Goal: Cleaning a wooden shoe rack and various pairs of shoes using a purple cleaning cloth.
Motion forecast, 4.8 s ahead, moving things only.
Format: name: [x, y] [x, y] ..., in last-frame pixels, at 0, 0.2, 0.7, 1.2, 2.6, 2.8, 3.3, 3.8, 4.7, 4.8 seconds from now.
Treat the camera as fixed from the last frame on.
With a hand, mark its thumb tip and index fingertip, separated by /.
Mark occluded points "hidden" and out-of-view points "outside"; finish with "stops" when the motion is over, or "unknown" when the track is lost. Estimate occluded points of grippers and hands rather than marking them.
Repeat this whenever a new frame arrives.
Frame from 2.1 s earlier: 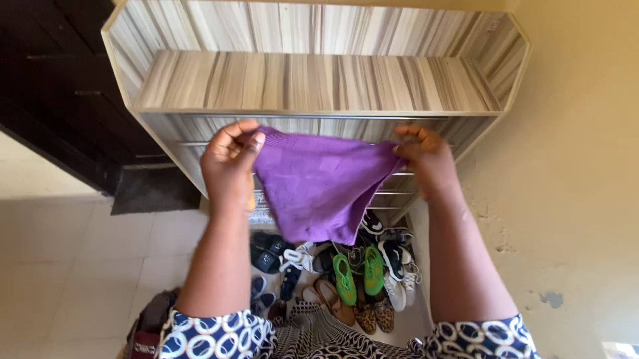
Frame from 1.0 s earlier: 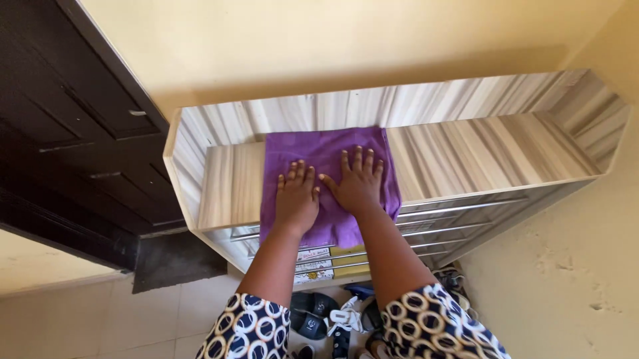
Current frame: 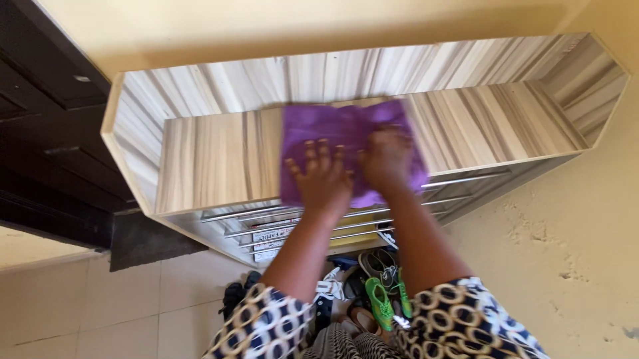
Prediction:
purple cleaning cloth: [349, 148] [324, 156] [441, 143] [433, 150] [521, 130] [509, 133] [386, 148] [284, 162] [241, 180] [238, 190]
left hand: [348, 170]/[338, 146] [327, 165]/[321, 154] [452, 156]/[442, 132] [437, 148]/[424, 126] [528, 129]/[513, 109] [512, 126]/[499, 106] [370, 133]/[356, 113] [259, 143]/[244, 124] [173, 189]/[152, 175] [180, 214]/[160, 196]
right hand: [359, 152]/[372, 137] [334, 162]/[338, 144] [448, 145]/[462, 121] [442, 145]/[442, 121] [524, 117]/[546, 101] [501, 110]/[521, 91] [370, 121]/[394, 101] [267, 137]/[274, 121] [188, 182]/[176, 161] [188, 209]/[170, 173]

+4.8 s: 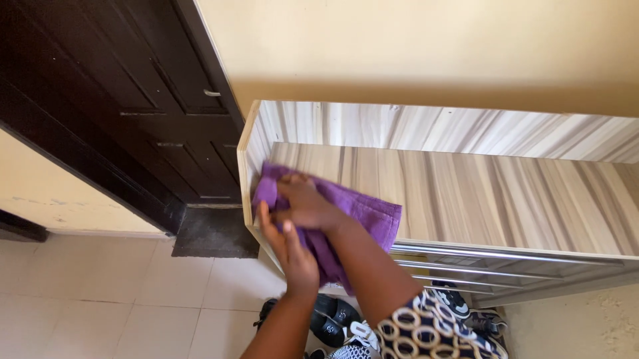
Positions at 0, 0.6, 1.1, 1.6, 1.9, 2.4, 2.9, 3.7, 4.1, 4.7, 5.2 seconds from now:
purple cleaning cloth: [327, 214] [264, 172] [318, 166] [449, 174] [468, 177] [556, 194] [596, 184] outside outside [494, 269] [329, 250]
left hand: [283, 224]/[266, 203] [281, 201]/[251, 175] [337, 199]/[315, 176] [442, 225]/[426, 187] [453, 223]/[440, 187] [528, 244]/[511, 205] [574, 242]/[555, 219] [567, 240]/[564, 207] [502, 231]/[506, 213] [466, 267]/[466, 238] [313, 264]/[323, 243]
right hand: [277, 219]/[271, 184] [251, 167]/[241, 130] [325, 138]/[312, 119] [497, 148]/[500, 119] [464, 185]/[487, 169] [539, 207]/[563, 189] [596, 206]/[613, 177] [638, 261]/outside outside [443, 269]/[462, 263] [294, 264]/[290, 257]

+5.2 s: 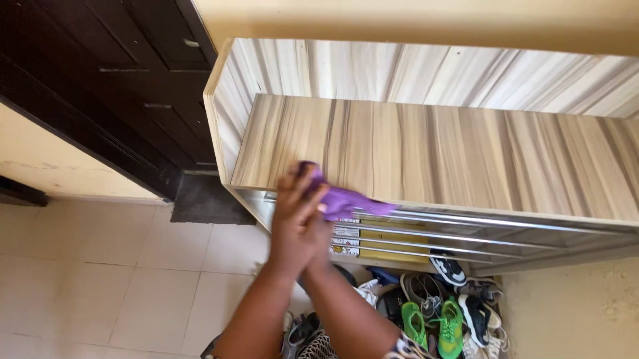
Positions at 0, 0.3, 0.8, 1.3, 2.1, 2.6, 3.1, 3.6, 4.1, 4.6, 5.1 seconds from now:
purple cleaning cloth: [337, 199] [260, 193] [272, 196] [387, 211] hidden hidden hidden [499, 212] [435, 215] [360, 219] [271, 223]
left hand: [320, 209]/[330, 187] [269, 215]/[275, 199] [320, 207]/[308, 185] [434, 235]/[438, 208] [596, 260]/[605, 232] [563, 251]/[551, 224] [522, 231]/[510, 214] [486, 212]/[470, 206] [418, 185]/[409, 166] [312, 185]/[297, 164] [301, 270]/[281, 251]
right hand: [302, 215]/[298, 209] [274, 199]/[270, 193] [319, 206]/[323, 197] [410, 217]/[421, 197] [585, 225]/[588, 222] [543, 225]/[546, 222] [524, 224]/[540, 216] [485, 195]/[499, 183] [400, 161]/[405, 152] [298, 168]/[302, 153] [272, 254]/[267, 239]

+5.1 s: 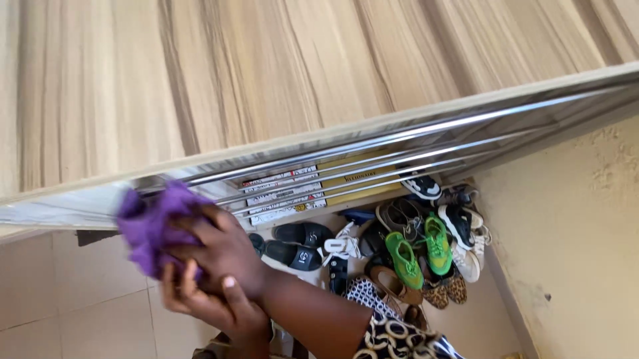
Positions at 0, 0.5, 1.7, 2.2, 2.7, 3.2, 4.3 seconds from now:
purple cleaning cloth: [160, 224] [229, 195] [509, 145] [425, 152] [333, 159] [232, 167] [257, 203]
left hand: [229, 279]/[189, 263] [269, 221]/[237, 202] [502, 178]/[485, 146] [468, 151]/[452, 141] [365, 174]/[355, 160] [258, 198]/[235, 180] [292, 231]/[266, 219]
right hand: [184, 267]/[167, 249] [244, 221]/[238, 210] [494, 162]/[519, 138] [460, 133]/[465, 127] [334, 159]/[334, 152] [228, 193]/[227, 187] [264, 217]/[252, 205]

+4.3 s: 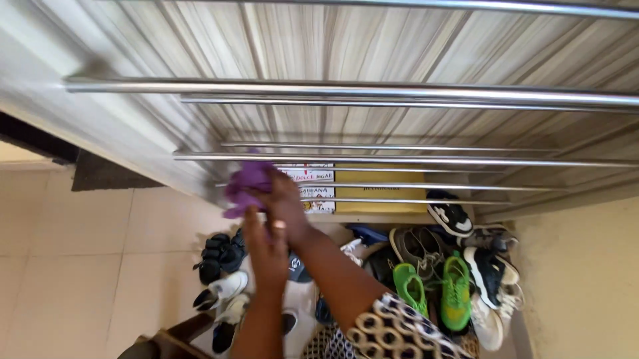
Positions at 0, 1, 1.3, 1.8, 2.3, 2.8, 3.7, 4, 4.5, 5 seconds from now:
purple cleaning cloth: [248, 186] [419, 178] [543, 180] [533, 131] [403, 129] [252, 125] [244, 197] [314, 192] [472, 197] [469, 162]
left hand: [279, 224]/[254, 206] [460, 219]/[442, 186] [524, 230]/[522, 197] [503, 169]/[484, 136] [420, 147]/[403, 124] [260, 146]/[250, 129] [269, 210]/[252, 198] [352, 218]/[335, 197] [470, 242]/[462, 214] [452, 212]/[444, 184]
right hand: [253, 203]/[243, 188] [428, 193]/[430, 181] [562, 191]/[573, 179] [533, 129]/[550, 116] [401, 142]/[404, 137] [251, 139]/[257, 141] [260, 212]/[255, 204] [329, 212]/[326, 203] [481, 207]/[488, 189] [471, 164]/[478, 158]

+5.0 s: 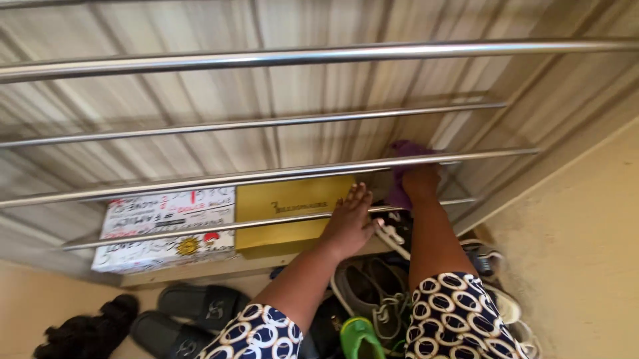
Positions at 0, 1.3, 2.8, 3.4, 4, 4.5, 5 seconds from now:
purple cleaning cloth: [409, 168] [76, 202] outside outside hidden hidden hidden
left hand: [379, 222]/[368, 190] [55, 208]/[63, 209] [85, 269]/[136, 252] unknown
right hand: [411, 169]/[418, 162] [91, 211]/[78, 205] unknown

